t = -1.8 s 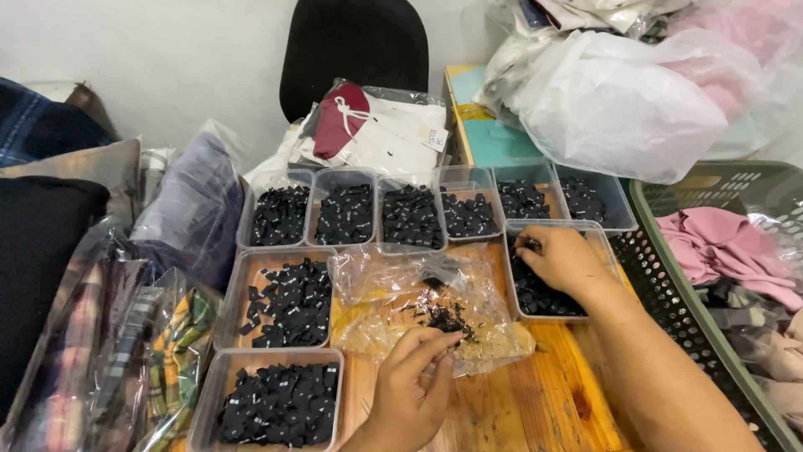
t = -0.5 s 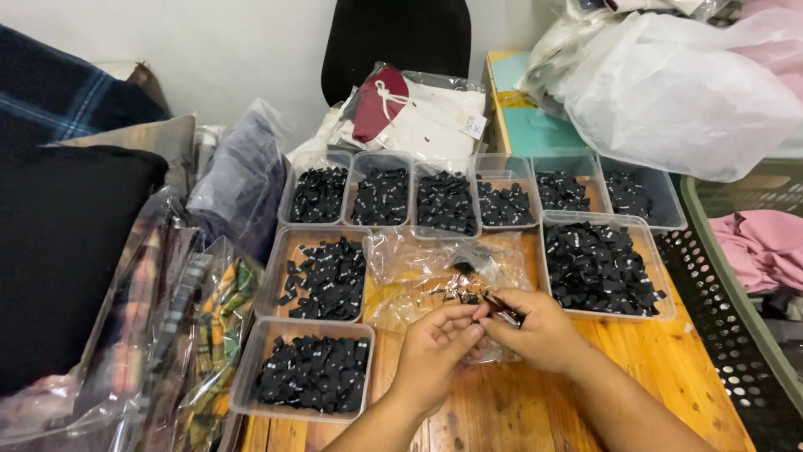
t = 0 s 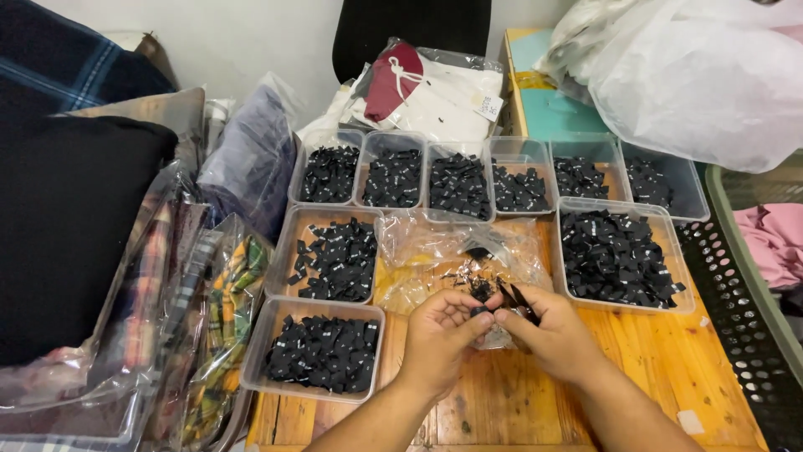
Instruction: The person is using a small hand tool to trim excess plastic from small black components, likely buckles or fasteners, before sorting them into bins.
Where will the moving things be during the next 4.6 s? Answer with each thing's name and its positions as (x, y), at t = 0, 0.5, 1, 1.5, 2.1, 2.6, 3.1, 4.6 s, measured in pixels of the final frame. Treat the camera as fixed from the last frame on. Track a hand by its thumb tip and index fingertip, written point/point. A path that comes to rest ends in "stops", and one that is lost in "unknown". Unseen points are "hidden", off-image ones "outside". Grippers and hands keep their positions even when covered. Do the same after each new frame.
black thread snips: (519, 304) (519, 305) (499, 313) (511, 301) (522, 301) (519, 302) (488, 306) (484, 310)
left hand: (489, 319)/(478, 309) (456, 302)/(478, 292) (455, 311)/(472, 274) (487, 314)/(488, 292) (482, 310)/(482, 299) (480, 308)/(483, 301) (468, 301)/(472, 292) (470, 303)/(475, 302)
right hand: (497, 313)/(488, 308) (494, 314)/(491, 300) (473, 319)/(479, 300) (488, 308)/(479, 307) (492, 307)/(487, 308) (492, 306)/(488, 306) (500, 310)/(484, 330) (490, 320)/(483, 335)

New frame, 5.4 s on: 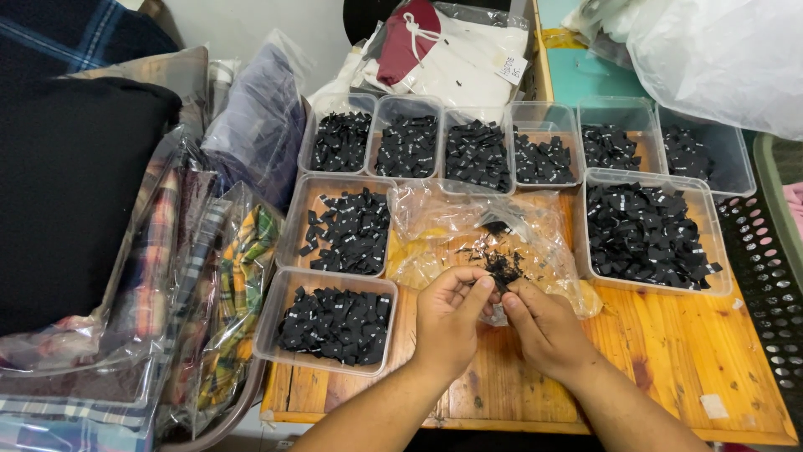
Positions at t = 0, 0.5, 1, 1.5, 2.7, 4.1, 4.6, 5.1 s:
black thread snips: (502, 286) (503, 286) (503, 285) (502, 285) (541, 293) (548, 284) (548, 285) (523, 291)
small black tag: (494, 280) (495, 279) (499, 282) (498, 282) (502, 285) (510, 281) (512, 275) (499, 274)
left hand: (490, 280)/(492, 280) (489, 280)/(493, 277) (494, 284)/(498, 283) (492, 283)/(497, 283) (504, 296)/(502, 261) (502, 274)/(497, 250) (508, 283)/(514, 268) (493, 276)/(497, 269)
right hand: (510, 298)/(504, 312) (510, 298)/(509, 318) (510, 297)/(509, 315) (507, 295)/(506, 315) (519, 295)/(513, 287) (521, 281)/(519, 280) (522, 279)/(516, 282) (526, 300)/(517, 285)

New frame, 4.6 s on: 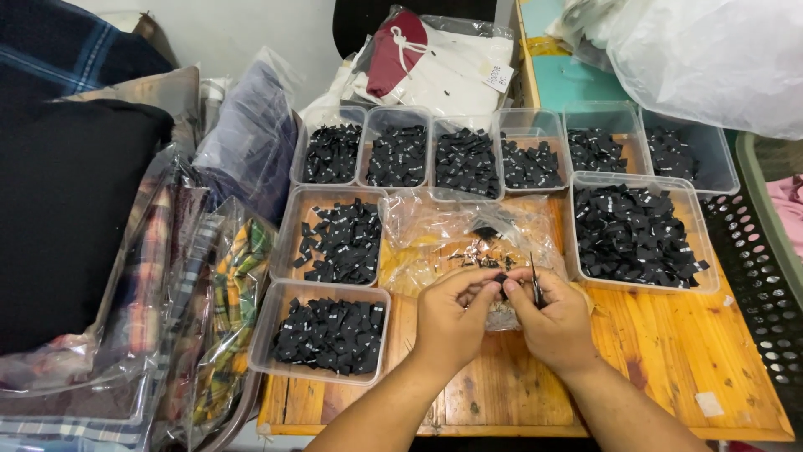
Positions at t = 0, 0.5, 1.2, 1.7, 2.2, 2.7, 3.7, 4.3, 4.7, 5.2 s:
black thread snips: (536, 288) (512, 294) (520, 301) (514, 303) (520, 301) (520, 303) (503, 298) stops
small black tag: (499, 279) (486, 278) (485, 281) (483, 284) (483, 282) stops
left hand: (496, 287)/(501, 271) (480, 280)/(484, 273) (478, 284)/(483, 278) (477, 288)/(481, 283) stops
right hand: (510, 282)/(505, 285) (515, 303)/(506, 289) (510, 303)/(498, 292) (506, 308)/(499, 303) (509, 309)/(508, 297) (512, 310)/(506, 305) (510, 310)/(508, 312) (509, 310)/(506, 311) (508, 309)/(506, 315) (508, 306)/(509, 318)

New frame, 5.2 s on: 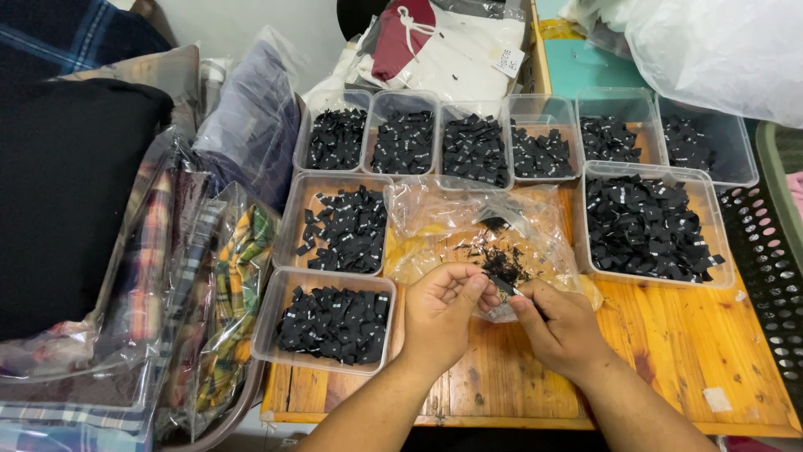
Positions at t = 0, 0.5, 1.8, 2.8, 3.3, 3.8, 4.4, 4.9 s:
black thread snips: (512, 290) (515, 291) (509, 283) (534, 258) (537, 265) (536, 289) (537, 280) (539, 278)
small black tag: (488, 274) (488, 273) (493, 275) hidden hidden (503, 298) (503, 291) (508, 289)
left hand: (483, 279)/(487, 276) (483, 279)/(488, 277) (488, 280)/(492, 279) (486, 344)/(480, 329) (493, 307)/(499, 311) (490, 297)/(499, 299) (489, 295)/(497, 290) (504, 299)/(504, 292)
right hand: (518, 299)/(519, 311) (518, 302)/(514, 305) (524, 292)/(519, 304) (547, 275)/(527, 288) (531, 291)/(519, 287) (513, 303)/(513, 301) (516, 295)/(518, 302) (517, 295)/(519, 301)

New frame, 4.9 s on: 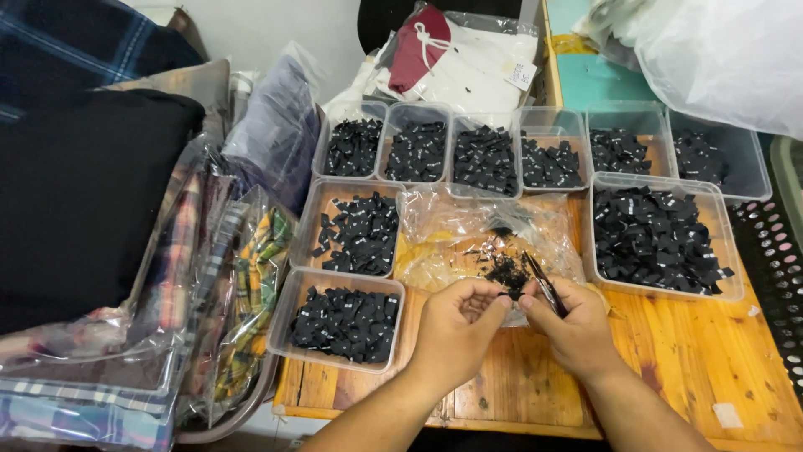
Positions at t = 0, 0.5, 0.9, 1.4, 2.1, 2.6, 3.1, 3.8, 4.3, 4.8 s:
black thread snips: (545, 285) (524, 285) (523, 288) (527, 276) (597, 279) (627, 232) (618, 226) (642, 236) (559, 281) (538, 270)
small black tag: (513, 294) (474, 201) hidden hidden hidden hidden hidden hidden hidden hidden
small black tag: hidden hidden hidden hidden hidden hidden hidden (607, 231) (521, 277) (499, 272)
left hand: (509, 303)/(509, 296) (464, 197)/(468, 195) (459, 165)/(451, 148) (493, 318)/(526, 258) (523, 305)/(509, 305) (529, 335)/(537, 303) (524, 336)/(537, 306) (533, 312)/(542, 297) (515, 287)/(516, 277) (494, 277)/(498, 272)
right hand: (523, 301)/(525, 307) (527, 298)/(517, 294) (517, 294)/(516, 280) (518, 294)/(528, 266) (604, 282)/(595, 276) (612, 238)/(629, 260) (605, 232)/(617, 228) (607, 241)/(601, 238) (529, 289)/(528, 283) (554, 285)/(525, 283)

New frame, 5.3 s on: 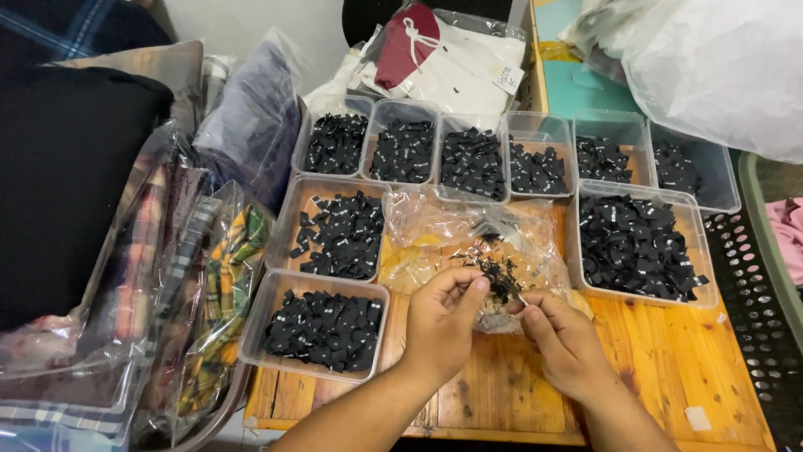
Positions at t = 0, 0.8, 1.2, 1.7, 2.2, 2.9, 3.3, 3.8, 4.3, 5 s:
right hand: (529, 309)/(509, 311) (521, 314)/(516, 324) (520, 314)/(517, 327) (517, 312)/(519, 330) (514, 308)/(525, 333) (527, 298)/(528, 327) (528, 297)/(520, 314) (525, 300)/(520, 321) (519, 308)/(508, 313) (520, 313)/(511, 319)

